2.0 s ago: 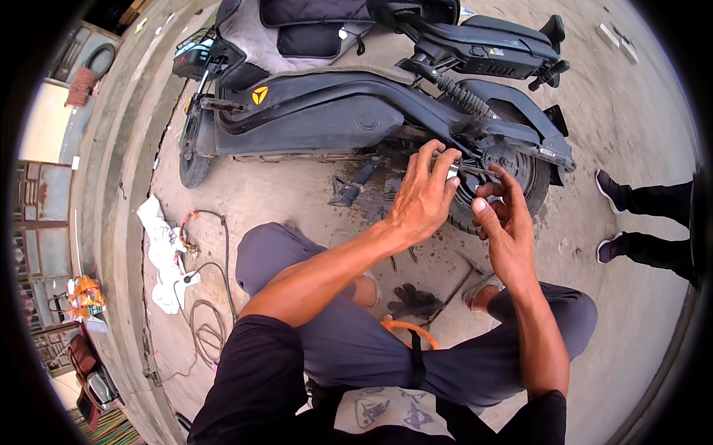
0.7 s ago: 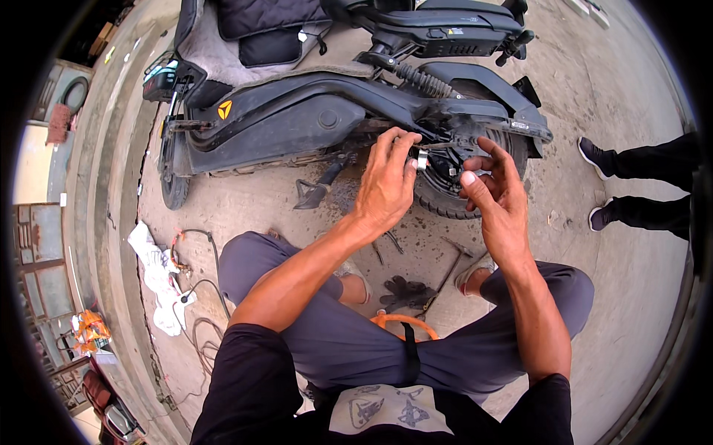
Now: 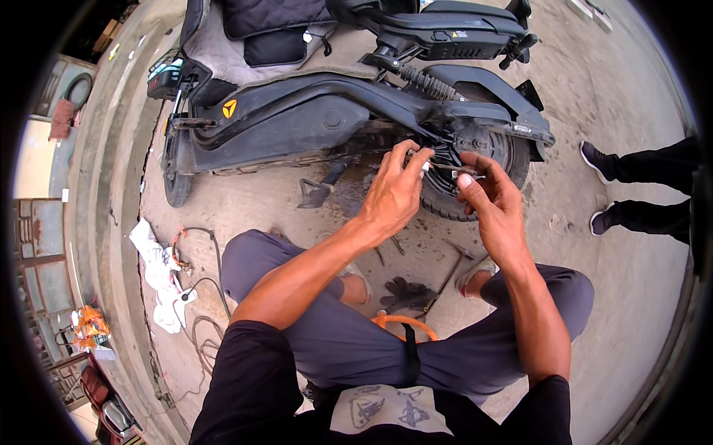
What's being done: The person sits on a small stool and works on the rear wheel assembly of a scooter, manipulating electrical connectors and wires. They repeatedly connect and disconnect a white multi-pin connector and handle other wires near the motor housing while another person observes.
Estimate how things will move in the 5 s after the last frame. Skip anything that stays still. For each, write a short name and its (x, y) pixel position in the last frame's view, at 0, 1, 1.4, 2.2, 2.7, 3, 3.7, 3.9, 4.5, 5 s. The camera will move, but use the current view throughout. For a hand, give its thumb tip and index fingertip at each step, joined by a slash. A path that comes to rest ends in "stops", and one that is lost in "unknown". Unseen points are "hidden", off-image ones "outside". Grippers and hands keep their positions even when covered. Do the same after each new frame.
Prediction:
black brake cable with metal rod end: (443, 167) (442, 159) (440, 153) (441, 153) (437, 148) (442, 168) (432, 212) (428, 214) (423, 225) (410, 244)
left hand: (417, 176)/(428, 153) (409, 170)/(427, 144) (409, 165)/(418, 135) (418, 160)/(424, 134) (405, 151)/(413, 131) (406, 172)/(414, 158) (409, 207)/(407, 197) (408, 205)/(409, 194) (401, 214)/(400, 206) (394, 232)/(386, 224)
right hand: (462, 177)/(464, 158) (472, 163)/(458, 157) (475, 158)/(460, 152) (474, 166)/(462, 156) (473, 157)/(458, 150) (480, 166)/(463, 164) (460, 218)/(451, 219) (456, 227)/(451, 223) (454, 235)/(448, 227) (420, 237)/(431, 186)

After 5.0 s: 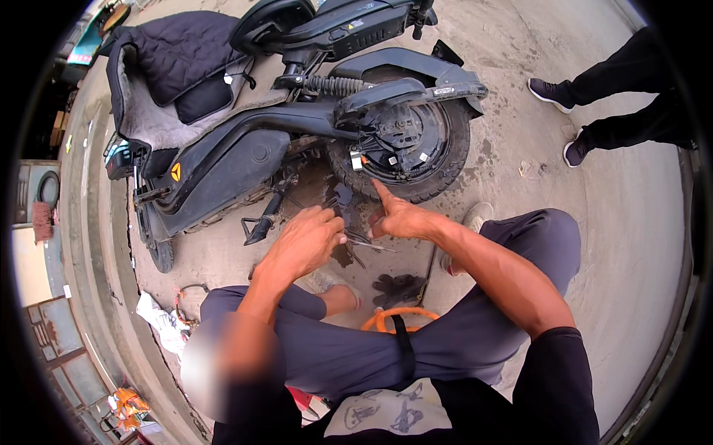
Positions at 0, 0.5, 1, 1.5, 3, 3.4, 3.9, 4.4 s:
black brake cable with metal rod end: (363, 244) (369, 219) (354, 146) (337, 141) (338, 168) stops
left hand: (343, 237)/(335, 232) (344, 218)/(336, 215) (335, 158)/(328, 162) (321, 152)/(318, 150) (318, 162)/(308, 166) (315, 158)/(309, 161) (310, 162)/(309, 165) (312, 167)/(310, 169)
right hand: (377, 233)/(376, 179) (360, 213)/(367, 172) (366, 152)/(361, 149) (363, 118)/(355, 128) (366, 191)/(367, 182) (371, 187)/(374, 179) (372, 187)/(378, 184) (381, 182)/(386, 180)

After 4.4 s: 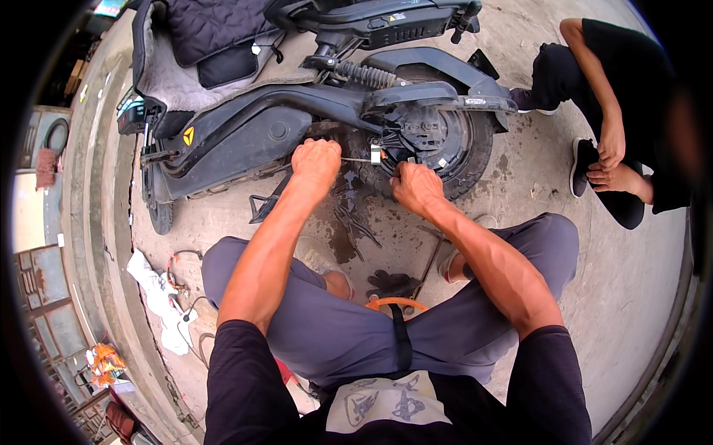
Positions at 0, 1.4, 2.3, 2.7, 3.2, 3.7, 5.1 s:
black brake cable with metal rod end: (356, 159) (371, 162) (369, 164) (372, 162) (372, 163) (380, 165) (387, 167)
left hand: (328, 153)/(327, 155) (348, 165)/(347, 162) (363, 167)/(358, 168) (365, 165)/(361, 166) (365, 165)/(362, 167) (369, 167)/(368, 169) (373, 168)/(370, 168)
right hand: (395, 180)/(401, 179) (401, 173)/(401, 166) (408, 169)/(407, 166) (410, 164)/(415, 162) (409, 163)/(417, 163) (417, 168)/(425, 164) (428, 178)/(435, 175)

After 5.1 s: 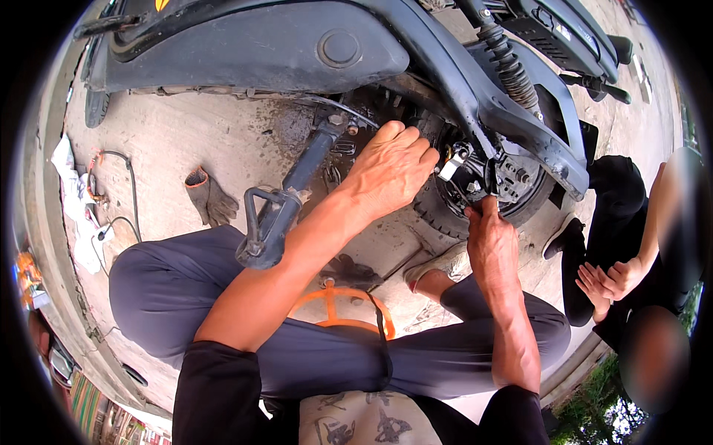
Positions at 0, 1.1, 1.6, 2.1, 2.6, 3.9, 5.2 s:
black brake cable with metal rod end: (439, 174) (436, 166) (418, 144) (419, 136) (414, 134) (417, 138) (415, 149)
left hand: (426, 168)/(422, 165) (424, 161)/(419, 149) (398, 135)/(385, 117) (408, 116)/(398, 80) (403, 135)/(400, 85) (414, 108)/(405, 126) (404, 117)/(407, 131)
right hand: (473, 212)/(483, 215) (463, 205)/(472, 203) (455, 197)/(464, 190) (458, 202)/(460, 194) (448, 204)/(450, 196) (452, 205)/(453, 196) (461, 201)/(470, 199)

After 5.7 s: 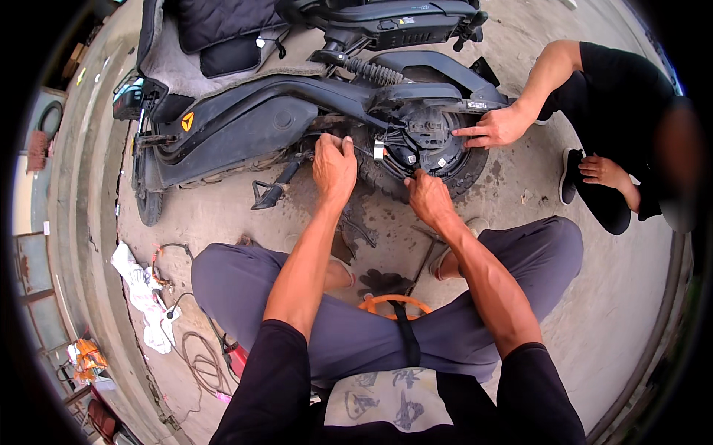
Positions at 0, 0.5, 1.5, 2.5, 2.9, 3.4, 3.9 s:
left hand: (348, 141)/(341, 147) (357, 153)/(355, 145) (394, 159)/(396, 168) (395, 158)/(400, 164) (396, 160)/(401, 165) (359, 155)/(365, 167) (338, 133)/(352, 144)
right hand: (409, 180)/(416, 182) (418, 178)/(414, 181) (403, 198)/(413, 173) (406, 193)/(414, 174) (403, 191)/(412, 173) (424, 172)/(435, 154) (423, 170)/(427, 164)

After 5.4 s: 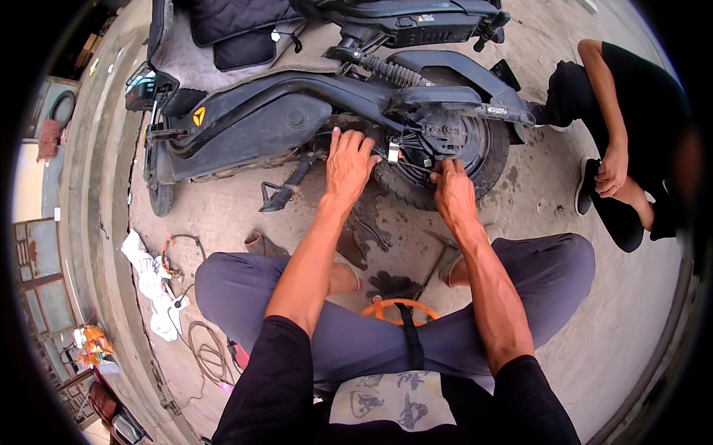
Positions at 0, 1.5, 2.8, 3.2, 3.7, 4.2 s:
black brake cable with metal rod end: (383, 157) (386, 160) (381, 157) (382, 158) (405, 163) (383, 157)
left hand: (378, 159)/(372, 141) (383, 160)/(371, 158) (379, 166)/(378, 142) (382, 164)/(383, 141) (390, 167)/(394, 145) (371, 151)/(374, 148)
right hand: (436, 174)/(440, 171) (442, 168)/(445, 160) stops

